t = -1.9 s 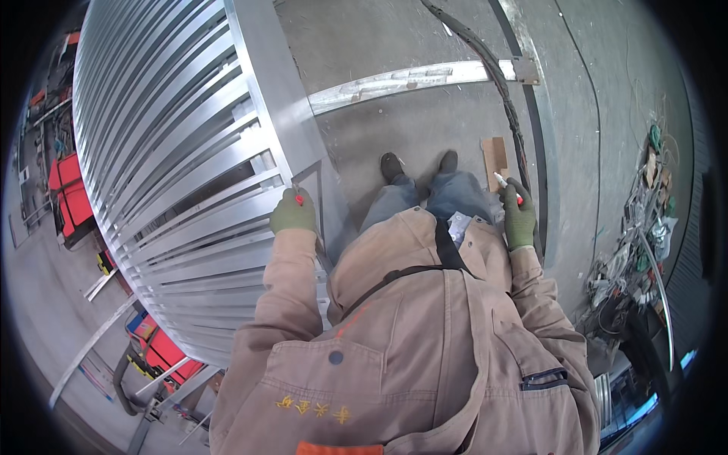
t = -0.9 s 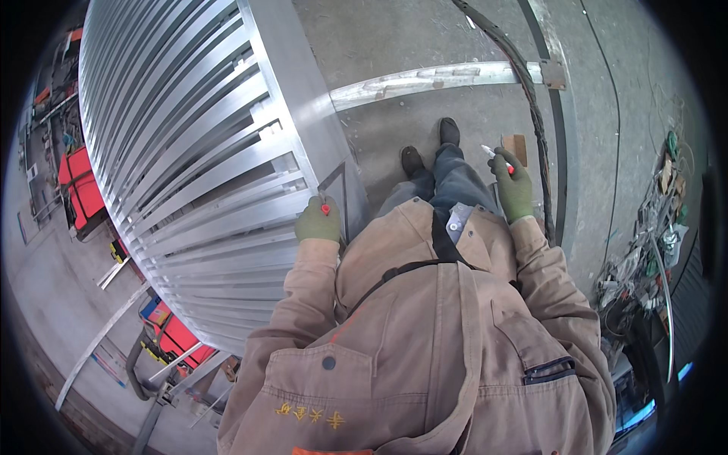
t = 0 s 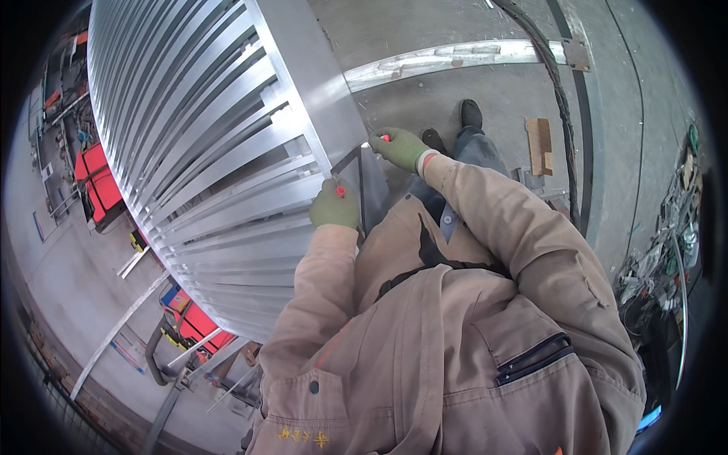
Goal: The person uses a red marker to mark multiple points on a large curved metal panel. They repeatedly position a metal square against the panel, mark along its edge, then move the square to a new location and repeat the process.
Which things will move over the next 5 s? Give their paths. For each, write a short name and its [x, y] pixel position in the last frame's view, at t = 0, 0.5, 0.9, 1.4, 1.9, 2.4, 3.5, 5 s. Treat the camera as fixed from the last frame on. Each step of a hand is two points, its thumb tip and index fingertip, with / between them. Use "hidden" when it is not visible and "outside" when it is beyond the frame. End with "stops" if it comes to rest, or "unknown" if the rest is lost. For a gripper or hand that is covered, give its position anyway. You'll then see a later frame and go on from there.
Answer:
metal triangle square: [351, 175] [351, 178] [351, 177] [352, 179] [355, 186] [361, 196] [362, 193] [315, 66]
red and white marker: [377, 141] [367, 143] [367, 143] [346, 151] [379, 132] [363, 155] [417, 121] [624, 103]
red marker cap: [340, 190] [342, 192] [343, 192] [341, 190] [339, 194] [352, 209] [351, 205] [287, 70]
left hand: [341, 180]/[336, 190] [341, 180]/[338, 191] [341, 179]/[337, 191] [343, 181]/[336, 189] [346, 185]/[338, 191] [354, 200]/[349, 201] [355, 197]/[349, 195] [300, 54]/[298, 68]
right hand: [370, 142]/[369, 143] [362, 143]/[364, 145] [361, 143]/[362, 144] [339, 144]/[341, 157] [376, 128]/[375, 138] [361, 156]/[360, 157] [416, 117]/[412, 119] [631, 100]/[621, 97]

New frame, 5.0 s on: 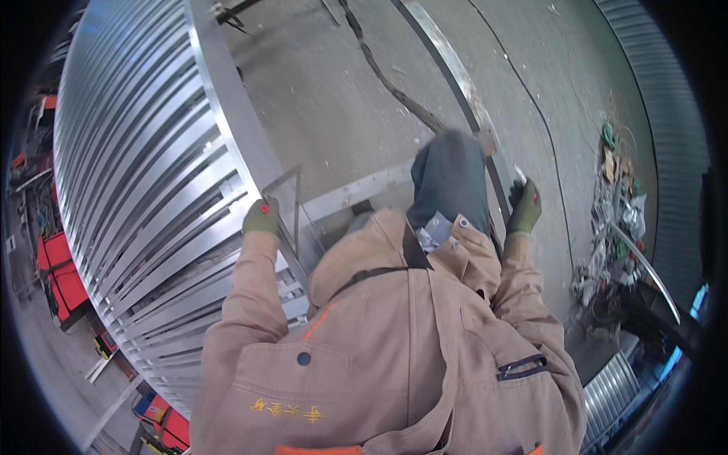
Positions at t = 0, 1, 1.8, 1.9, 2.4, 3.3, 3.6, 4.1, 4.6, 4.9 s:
metal triangle square: [287, 205] [285, 198] [283, 167] [277, 162] [251, 80] [216, 50] stops
red and white marker: [526, 183] [422, 49] [372, 12] [378, 13] outside outside outside outside [249, 10] [235, 31]
red marker cap: [264, 208] [278, 207] [289, 190] [280, 185] [254, 107] [202, 60] [210, 56] stops
left hand: [275, 195]/[272, 206] [280, 196]/[277, 204] [284, 182]/[284, 191] [278, 180]/[276, 186] [249, 97]/[248, 106] [205, 51]/[201, 64] stops
right hand: [530, 180]/[523, 178] [429, 45]/[422, 46] [371, 8]/[368, 14] [374, 12]/[372, 17] outside outside outside outside [247, 6]/[252, 16] [231, 28]/[236, 37]

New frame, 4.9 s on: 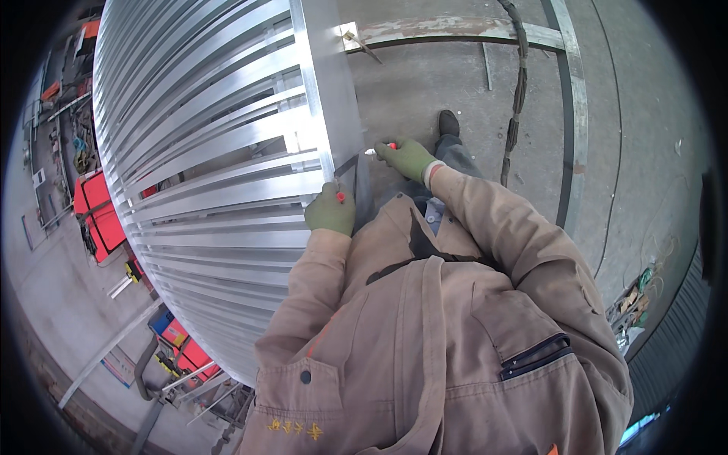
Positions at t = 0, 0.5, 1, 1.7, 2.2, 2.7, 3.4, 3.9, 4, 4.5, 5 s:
metal triangle square: [349, 179] [349, 177] [350, 175] [357, 191] [361, 195] [361, 194] [383, 180] [396, 96] [382, 88] outside outside
red and white marker: [381, 149] [367, 150] [362, 148] [373, 139] [363, 159] [363, 159] [518, 127] [542, 108] [540, 102] [554, 98] [626, 85]
red marker cap: [340, 197] [342, 196] [345, 196] [347, 204] [354, 214] [352, 213] [371, 193] [373, 113] [359, 104] [305, 15] [329, 7]
left hand: [342, 184]/[335, 193] [342, 186]/[336, 193] [344, 186]/[338, 193] [349, 196]/[342, 203] [356, 207]/[348, 211] [355, 205]/[347, 212] [373, 186]/[368, 185] [384, 103]/[370, 110] [372, 90]/[357, 99] outside/[313, 12] outside/[329, 4]
right hand: [377, 148]/[379, 153] [364, 147]/[364, 154] [357, 143]/[360, 152] [370, 130]/[367, 141] [361, 158]/[362, 163] [363, 157]/[364, 164] [517, 119]/[512, 122] [542, 101]/[537, 106] [542, 95]/[536, 100] [558, 89]/[552, 94] [622, 74]/[627, 81]

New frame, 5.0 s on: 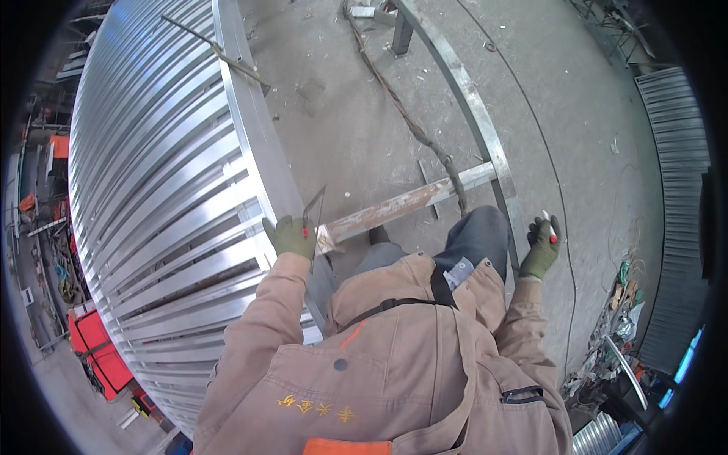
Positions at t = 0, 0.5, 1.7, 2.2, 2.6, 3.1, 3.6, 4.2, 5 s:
metal triangle square: [315, 214] [316, 212] [348, 114] [302, 39] [247, 96] [245, 101] stops
red and white marker: [549, 226] [640, 231] [364, 15] outside outside [311, 23] [309, 22] [309, 29] [297, 39]
red marker cap: [305, 232] [310, 234] hidden [315, 55] [242, 106] [236, 112] stops
left hand: [309, 224]/[303, 226] [313, 226]/[307, 226] [348, 120]/[338, 120] [305, 55]/[296, 54] [242, 100]/[239, 110] [238, 100]/[235, 115] stops
right hand: [546, 221]/[551, 217] [640, 240]/[642, 220] [363, 13]/[357, 18] outside outside [310, 18]/[309, 25] [307, 18]/[307, 26] [306, 25]/[306, 33] [294, 34]/[295, 43]

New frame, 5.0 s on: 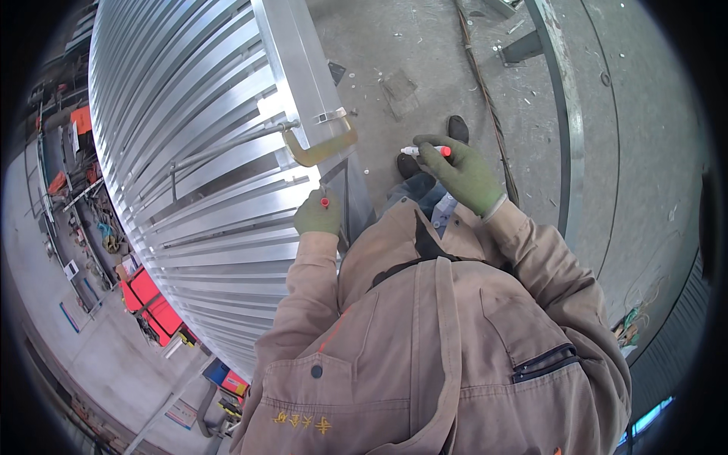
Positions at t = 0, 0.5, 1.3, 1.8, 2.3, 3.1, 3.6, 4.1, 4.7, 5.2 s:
metal triangle square: [338, 183] [338, 182] [339, 184] [338, 183] [338, 184] [355, 204] [353, 202] [356, 192] [362, 177] [341, 188]
red and white marker: [427, 150] [380, 148] [355, 155] [352, 156] [342, 154] [352, 166] [355, 162] [359, 188] [362, 196] [348, 186]
red marker cap: [325, 202] [328, 201] [332, 202] [332, 202] [330, 201] [346, 215] [344, 213] [347, 207] hidden hidden
left hand: [328, 189]/[324, 199] [330, 188]/[325, 200] [330, 190]/[329, 199] [330, 189]/[328, 199] [331, 189]/[327, 199] [349, 208]/[343, 213] [347, 208]/[342, 214] [352, 202]/[346, 204] [373, 197]/[359, 187] [352, 184]/[345, 188]
right hand: [425, 151]/[420, 146] [375, 147]/[376, 150] [348, 154]/[355, 159] [345, 155]/[351, 161] [345, 145]/[340, 154] [348, 169]/[347, 165] [352, 163]/[354, 163] [351, 178]/[357, 187] [344, 220]/[339, 207] [329, 217]/[334, 197]

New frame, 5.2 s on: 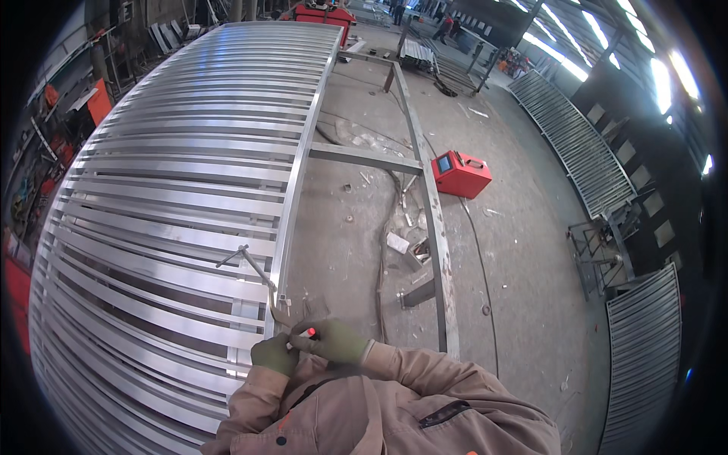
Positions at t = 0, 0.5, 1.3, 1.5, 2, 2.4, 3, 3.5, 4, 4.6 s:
metal triangle square: [287, 342] [272, 342] [249, 351] [246, 350] [225, 345] [213, 349] stops
red and white marker: [300, 338] [258, 384] [239, 402] [237, 403] [219, 405] [210, 415] [209, 408] stops
C-clamp with long screw: [272, 296] [264, 292] [273, 275] [266, 271] [272, 279] [274, 283] [269, 277] [268, 269] stops
left hand: [294, 343]/[287, 345] [260, 370]/[257, 381] [249, 387]/[244, 391] [250, 388]/[243, 392] [221, 380]/[222, 394] [211, 386]/[212, 397] [209, 380]/[209, 393] stops
right hand: [297, 342]/[297, 336] [219, 246]/[243, 220] [226, 259]/[240, 223] [224, 263]/[251, 227] [236, 272]/[240, 229] [244, 269]/[248, 242] [249, 246]/[244, 246] [233, 212]/[234, 254] [225, 246]/[221, 251] [239, 254]/[236, 254]

